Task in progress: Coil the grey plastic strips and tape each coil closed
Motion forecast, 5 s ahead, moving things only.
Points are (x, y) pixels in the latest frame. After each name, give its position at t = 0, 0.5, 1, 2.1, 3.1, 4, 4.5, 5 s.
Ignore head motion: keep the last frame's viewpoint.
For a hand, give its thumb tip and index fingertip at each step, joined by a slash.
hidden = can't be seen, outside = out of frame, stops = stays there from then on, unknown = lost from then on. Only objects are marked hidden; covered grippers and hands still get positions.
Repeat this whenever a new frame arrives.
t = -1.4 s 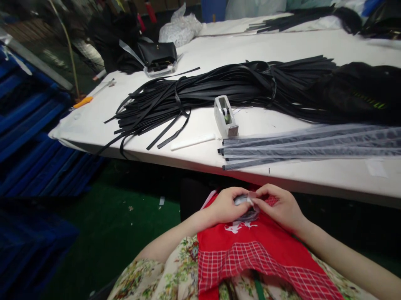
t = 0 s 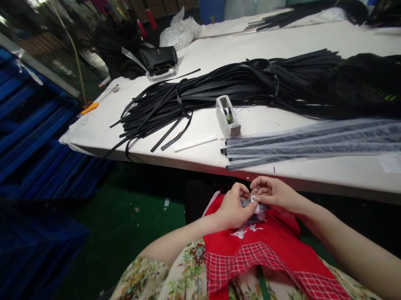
grey plastic-sleeved strip: (254, 209) (242, 205) (246, 179) (257, 185) (261, 194) (252, 175) (253, 181) outside
white paper band: (255, 203) (250, 199) (245, 180) (253, 187) (258, 194) (246, 180) (242, 174) hidden
left hand: (255, 203)/(248, 194) (253, 198)/(259, 197) (247, 183)/(246, 172) (250, 178)/(257, 180) (264, 205)/(260, 182) (245, 184)/(249, 170) unknown
right hand: (252, 200)/(251, 190) (265, 208)/(252, 207) (251, 184)/(255, 192) (247, 189)/(249, 194) (244, 187)/(244, 188) (254, 182)/(250, 186) (262, 182)/(263, 169) outside

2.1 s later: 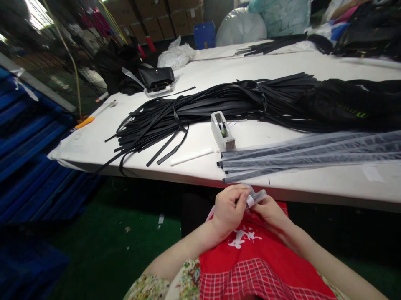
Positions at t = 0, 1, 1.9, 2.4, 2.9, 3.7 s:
grey plastic-sleeved strip: (254, 198) (258, 207) (248, 188) (250, 194) outside hidden
white paper band: (250, 201) (256, 208) (243, 193) (239, 187) hidden hidden
left hand: (246, 192)/(253, 194) (262, 220)/(256, 196) (242, 198)/(245, 183) unknown
right hand: (244, 203)/(247, 207) (241, 201)/(242, 201) (251, 196)/(247, 199) (259, 195)/(259, 181) outside (270, 185)/(266, 182)

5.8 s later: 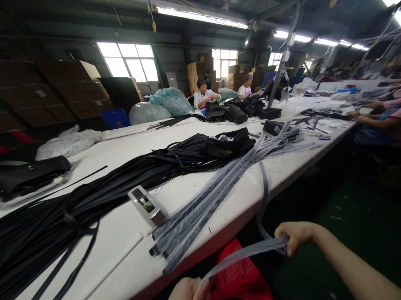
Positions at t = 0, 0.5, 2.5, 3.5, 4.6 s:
grey plastic-sleeved strip: (260, 247) (225, 259) (184, 252) (172, 248) (210, 280)
right hand: (292, 261)/(287, 253) (267, 276)/(251, 248) outside (211, 272)/(212, 287) (229, 258)/(226, 255)

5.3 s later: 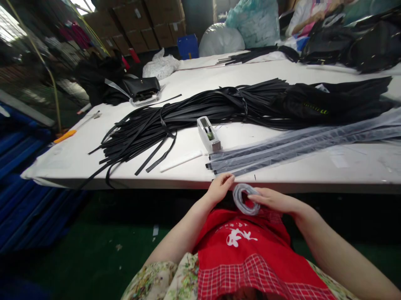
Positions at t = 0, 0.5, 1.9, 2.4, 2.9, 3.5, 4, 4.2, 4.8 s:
grey plastic-sleeved strip: (246, 199) (241, 216) (228, 205) (230, 217) (230, 218) (239, 218) (235, 216) (232, 215) (234, 222)
white paper band: hidden hidden (224, 124) (246, 210) (235, 212) (239, 211) (237, 210) (235, 209) (235, 216)
left hand: (238, 178)/(241, 182) (238, 198)/(238, 196) (220, 199)/(225, 203) (228, 196)/(235, 206) (229, 197)/(236, 205) (237, 213)/(239, 214) (236, 215)/(237, 214) (233, 210)/(233, 214) (235, 217)/(235, 215)
right hand: (247, 199)/(245, 202) (240, 213)/(240, 213) (230, 116)/(228, 119) (256, 213)/(250, 205) (244, 222)/(243, 223) (233, 196)/(235, 207) (233, 206)/(233, 208) (235, 203)/(231, 206) (232, 209)/(232, 211)

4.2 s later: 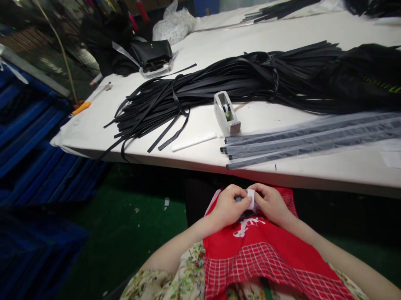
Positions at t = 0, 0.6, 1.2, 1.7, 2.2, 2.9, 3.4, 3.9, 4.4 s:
grey plastic-sleeved strip: (247, 204) (248, 211) (237, 204) (244, 197) (242, 191) (241, 181) (238, 177) (235, 174) (234, 172)
white paper band: (251, 198) (249, 206) (245, 201) (242, 198) (240, 192) (239, 182) (237, 179) (236, 173) (233, 172)
piece of clear tape: hidden hidden hidden hidden (237, 131) (240, 134) (243, 137) (238, 169) hidden
left hand: (249, 199)/(248, 203) (250, 207)/(249, 204) (242, 199)/(243, 193) (243, 203)/(239, 194) (242, 196)/(238, 187) (244, 187)/(238, 180) (237, 183)/(235, 175) (237, 181)/(229, 155) (232, 178)/(233, 164)
right hand: (251, 193)/(246, 195) (248, 199)/(246, 200) (255, 209)/(240, 196) (232, 115)/(233, 123) (239, 132)/(241, 138) (238, 137)/(238, 135) (242, 134)/(244, 137) (241, 170)/(240, 174) (241, 179)/(240, 182)

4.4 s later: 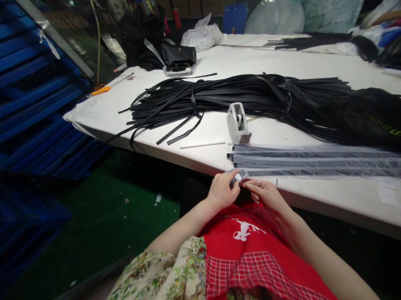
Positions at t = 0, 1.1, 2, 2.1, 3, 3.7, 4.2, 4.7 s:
grey plastic-sleeved strip: (239, 178) (240, 182) (241, 180) (242, 179) (248, 182) (256, 178) outside hidden
white paper band: (238, 178) (240, 182) (240, 180) (240, 180) (247, 183) (254, 182) outside hidden
left hand: (236, 183)/(239, 171) (238, 189)/(239, 177) (238, 185)/(240, 175) (238, 185)/(240, 174) (247, 191)/(248, 168) (245, 185)/(257, 174) unknown
right hand: (246, 185)/(243, 188) (255, 183)/(254, 187) (246, 190)/(241, 189) (245, 190)/(242, 190) (257, 191)/(250, 188) (255, 181)/(248, 182) outside (292, 170)/(291, 171)

